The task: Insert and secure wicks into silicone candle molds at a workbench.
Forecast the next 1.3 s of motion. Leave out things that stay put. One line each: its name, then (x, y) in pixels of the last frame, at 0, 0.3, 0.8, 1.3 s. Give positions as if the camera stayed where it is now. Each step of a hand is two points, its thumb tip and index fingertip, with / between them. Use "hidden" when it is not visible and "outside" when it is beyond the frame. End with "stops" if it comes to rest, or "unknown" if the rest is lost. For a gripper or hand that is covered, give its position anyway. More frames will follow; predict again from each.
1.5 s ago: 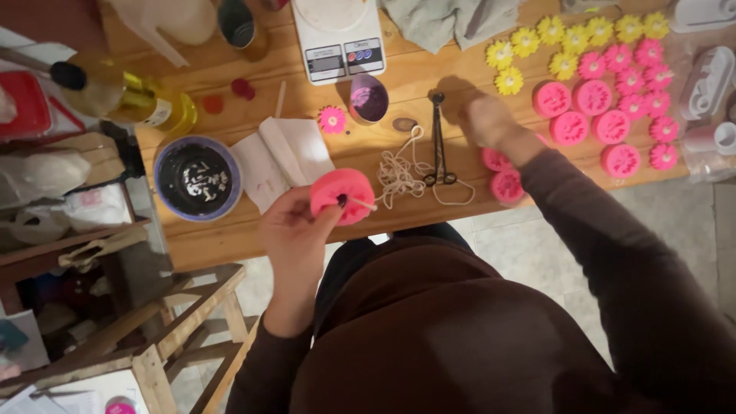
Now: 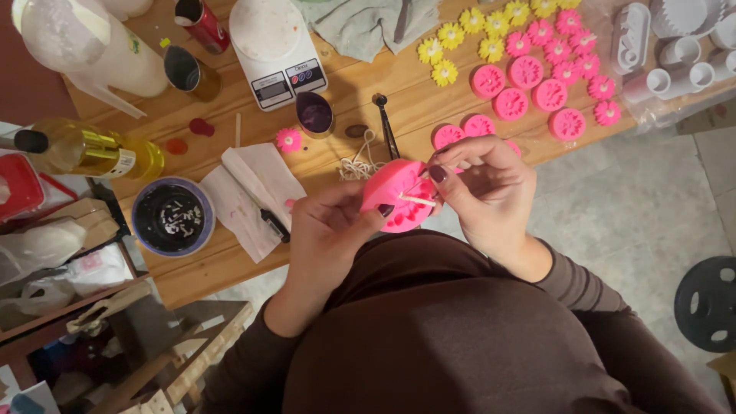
short white wick: (417, 200) (409, 205) (406, 208) (401, 206)
thin wick-holding stick: (430, 171) (422, 179) (421, 193) (419, 197)
right hand: (442, 172)/(449, 158) (434, 184)/(441, 172) (434, 195)/(446, 187) (424, 202)/(439, 195)

